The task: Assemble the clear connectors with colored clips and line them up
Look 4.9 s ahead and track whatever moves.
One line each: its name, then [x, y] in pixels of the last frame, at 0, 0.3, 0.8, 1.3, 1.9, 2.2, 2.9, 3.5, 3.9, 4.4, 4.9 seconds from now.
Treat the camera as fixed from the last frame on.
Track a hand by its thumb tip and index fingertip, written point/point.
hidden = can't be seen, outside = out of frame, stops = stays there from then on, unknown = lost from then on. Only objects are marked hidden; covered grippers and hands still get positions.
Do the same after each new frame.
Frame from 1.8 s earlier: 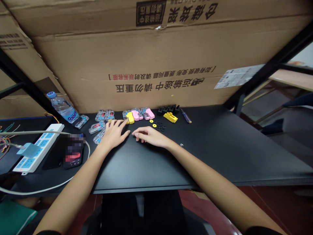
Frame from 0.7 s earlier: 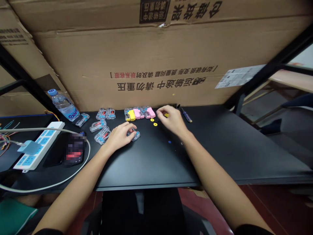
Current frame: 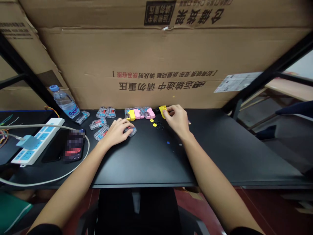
yellow plastic clip: [163, 111] [142, 124] [132, 126] [133, 126] [133, 126] [135, 127] [135, 128] [137, 129] [136, 125] stops
clear connector with blue and red insides: [132, 131] [128, 126] hidden hidden hidden hidden hidden hidden hidden hidden hidden
small yellow disc: [155, 125] [155, 125] [155, 125] [145, 129] [139, 124] [137, 124] hidden hidden hidden hidden hidden
small yellow disc: [152, 120] [152, 120] [152, 120] [152, 120] [152, 120] [152, 120] [152, 120] [152, 120] [151, 120] [147, 122] [142, 125]
left hand: [132, 129]/[134, 128] [131, 123]/[132, 122] [133, 123]/[134, 120] [132, 124]/[134, 119] [132, 125]/[134, 120] [134, 126]/[136, 120] [135, 127]/[137, 119] [136, 129]/[140, 119] [134, 126]/[136, 119] [132, 130]/[136, 127] [131, 130]/[135, 127]
right hand: [164, 111]/[165, 113] [142, 121]/[145, 123] [153, 119]/[152, 121] [144, 130]/[141, 130] [140, 125]/[137, 124] [137, 126]/[136, 125] [136, 126]/[137, 126] [136, 126]/[137, 130] [148, 116]/[146, 119] [141, 129]/[139, 129] [141, 126]/[142, 125]

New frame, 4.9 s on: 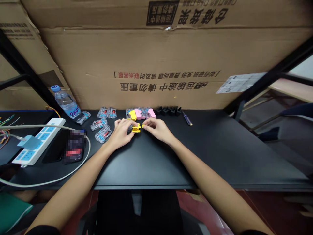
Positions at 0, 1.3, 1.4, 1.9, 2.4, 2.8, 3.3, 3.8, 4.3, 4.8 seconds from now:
yellow plastic clip: [136, 129] [137, 129] [137, 129] [138, 130] [139, 126] [142, 127] [142, 130] [144, 120] [144, 124] [141, 126]
clear connector with blue and red insides: hidden hidden hidden hidden [128, 128] [129, 128] [130, 131] [131, 124] stops
left hand: [132, 131]/[137, 128] [134, 130]/[137, 127] [134, 130]/[137, 127] [136, 131]/[139, 128] [137, 128]/[137, 122] [130, 124]/[131, 123] [135, 136]/[136, 128] [130, 122]/[132, 119] [134, 123]/[134, 119] [138, 125]/[137, 126]
right hand: [142, 127]/[143, 126] [142, 126]/[137, 126] [142, 127]/[137, 126] [140, 129]/[138, 128] [142, 123]/[138, 123] [143, 125]/[141, 123] [141, 133]/[138, 125] [145, 120]/[142, 117] [141, 120]/[143, 126] [138, 124]/[139, 130]

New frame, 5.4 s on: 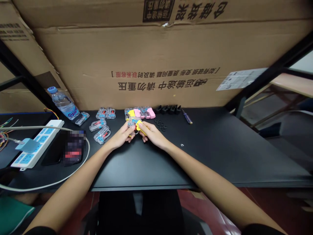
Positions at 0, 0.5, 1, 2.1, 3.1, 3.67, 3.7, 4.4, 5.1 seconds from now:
yellow plastic clip: [140, 127] [140, 127] [140, 126] [142, 125] [142, 124] [138, 122] [137, 120] [143, 117] [142, 116]
clear connector with blue and red insides: [133, 123] [134, 124] [134, 123] [134, 122] [134, 121] [134, 116] [133, 113] stops
left hand: [137, 125]/[137, 126] [138, 126]/[137, 120] [139, 125]/[139, 120] [137, 122]/[138, 119] [136, 123]/[137, 122] [135, 124]/[134, 124] [135, 124]/[133, 124] [134, 122]/[133, 127] [131, 119]/[131, 125]
right hand: [138, 123]/[140, 131] [138, 123]/[140, 131] [139, 124]/[135, 127] [139, 125]/[140, 129] [139, 123]/[139, 127] [138, 124]/[137, 125] [140, 122]/[139, 124] [144, 119]/[144, 124] [143, 118]/[144, 125]

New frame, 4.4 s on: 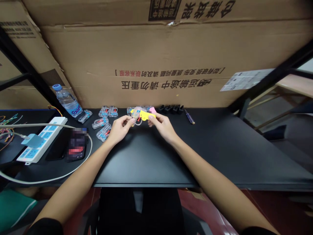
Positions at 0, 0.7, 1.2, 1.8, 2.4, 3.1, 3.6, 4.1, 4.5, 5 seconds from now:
yellow plastic clip: [146, 116] [145, 115] [141, 120] [142, 119] [125, 117] [123, 113] stops
clear connector with blue and red insides: [136, 114] [135, 112] [136, 115] [136, 114] [120, 114] stops
clear connector with blue and red insides: [103, 133] [103, 133] [103, 133] [103, 133] [103, 133] [103, 133] [114, 133] [124, 133] [131, 133] [131, 134]
left hand: [136, 121]/[135, 125] [134, 118]/[133, 124] [137, 122]/[133, 128] [139, 124]/[136, 129] [122, 116]/[118, 123] [124, 122]/[123, 119] [134, 129]/[132, 132] [137, 129]/[136, 132] [130, 123]/[130, 126] [128, 125]/[131, 124]
right hand: [146, 118]/[146, 123] [146, 117]/[146, 124] [142, 122]/[143, 128] [140, 124]/[140, 129] [141, 127]/[137, 126] [143, 125]/[141, 127] [159, 114]/[156, 116] [166, 114]/[166, 108] [165, 115]/[167, 112] [164, 115]/[166, 115]

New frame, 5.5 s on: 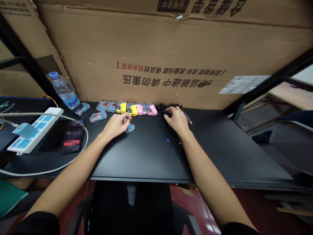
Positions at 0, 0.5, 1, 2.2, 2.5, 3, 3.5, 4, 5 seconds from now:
clear connector with blue and red insides: [130, 129] [129, 128] [130, 126] [113, 121] stops
black plastic clip: hidden [168, 115] [168, 115] [131, 119] [131, 119] [130, 120] [130, 122] [138, 123] [138, 123]
left hand: [127, 121]/[130, 121] [127, 121]/[130, 122] [128, 122]/[130, 125] [134, 120]/[132, 119] [135, 121]/[134, 118] [135, 121]/[135, 115] [133, 120]/[136, 115] [136, 126]/[140, 121] [137, 126]/[140, 121]
right hand: [165, 115]/[165, 112] [172, 111]/[170, 108] [164, 116]/[166, 113] [161, 118]/[158, 116] [156, 120]/[153, 119] [152, 122]/[150, 121] [152, 123]/[151, 122] [146, 119]/[143, 118] [141, 122]/[140, 123]

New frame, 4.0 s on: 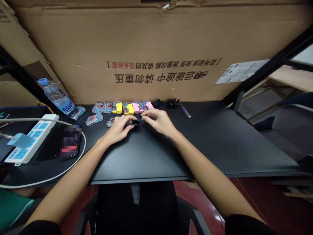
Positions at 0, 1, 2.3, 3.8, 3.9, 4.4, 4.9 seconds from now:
clear connector with blue and red insides: [111, 122] [111, 122] [111, 122] [111, 122] [111, 122] [111, 122] [120, 122]
left hand: [133, 126]/[136, 120] [134, 126]/[136, 121] [129, 120]/[131, 116] [133, 122]/[134, 119] [133, 122]/[135, 120] [132, 122]/[131, 124] [120, 116]/[120, 119]
right hand: [142, 118]/[140, 117] [138, 122]/[136, 122] [137, 121]/[134, 121] [133, 122]/[135, 119] [133, 123]/[134, 119] [134, 120]/[136, 122] [139, 119]/[141, 123]

